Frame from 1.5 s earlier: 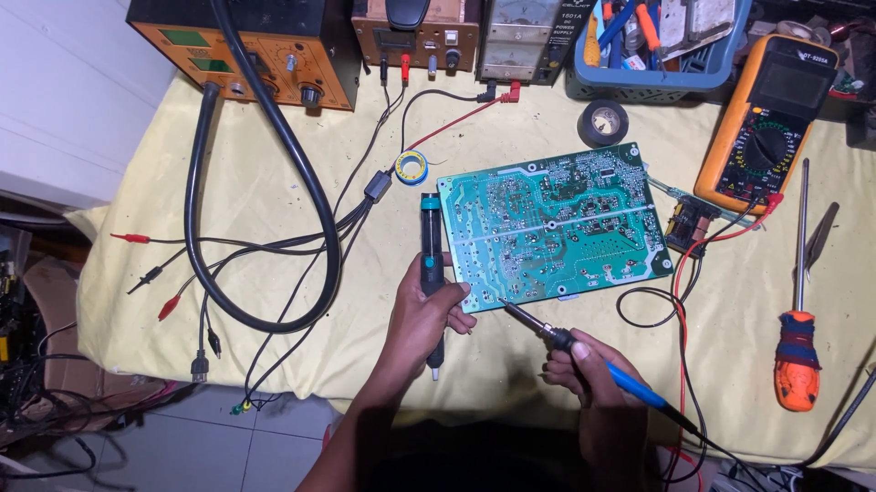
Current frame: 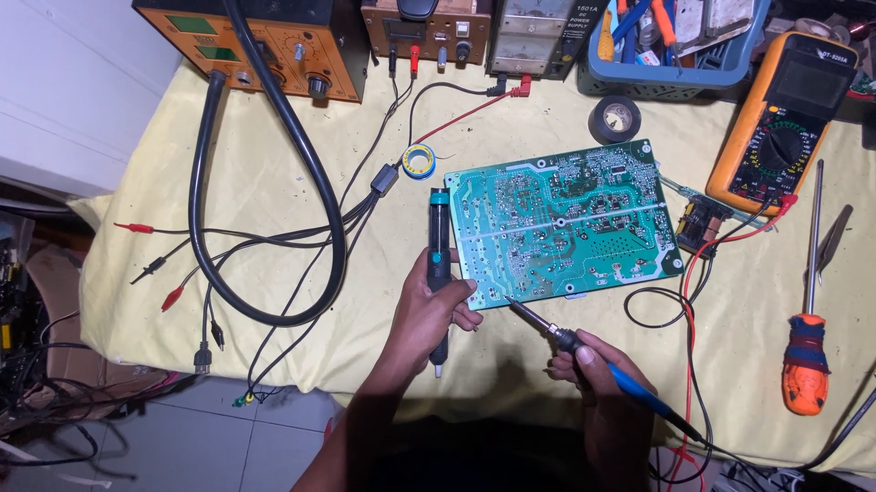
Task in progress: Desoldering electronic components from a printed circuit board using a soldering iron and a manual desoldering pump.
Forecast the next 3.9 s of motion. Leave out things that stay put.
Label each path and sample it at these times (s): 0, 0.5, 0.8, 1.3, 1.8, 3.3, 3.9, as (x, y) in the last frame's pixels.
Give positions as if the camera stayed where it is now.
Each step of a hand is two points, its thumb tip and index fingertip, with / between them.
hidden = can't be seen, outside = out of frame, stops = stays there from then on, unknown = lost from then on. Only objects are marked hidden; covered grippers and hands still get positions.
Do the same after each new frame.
blue-handled soldering iron: (593, 357) (588, 360) (580, 362) (546, 378) (554, 374) hidden (608, 380)
right hand: (582, 355)/(578, 330) (570, 358)/(570, 332) (564, 364)/(559, 339) (532, 388)/(541, 371) (537, 387)/(549, 364) unknown

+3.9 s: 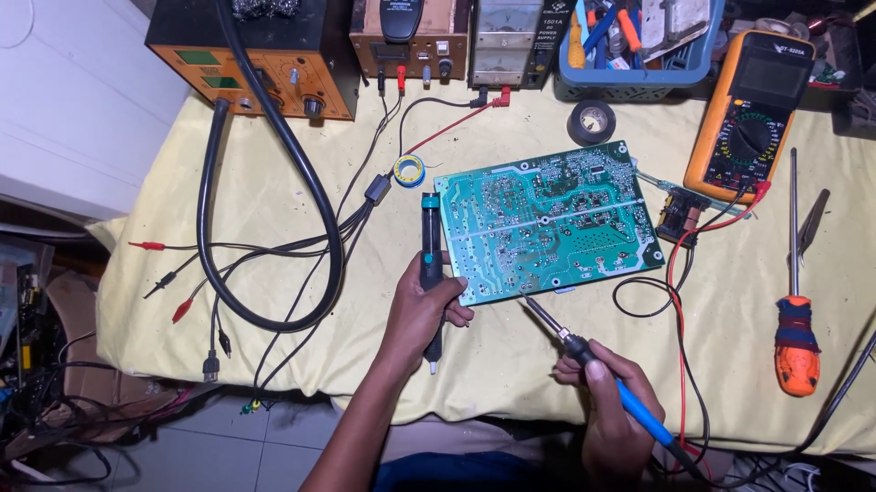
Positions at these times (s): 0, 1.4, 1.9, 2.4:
blue-handled soldering iron: (597, 366) outside outside hidden
right hand: (594, 365)/(591, 343) outside outside (810, 175)/(783, 156)

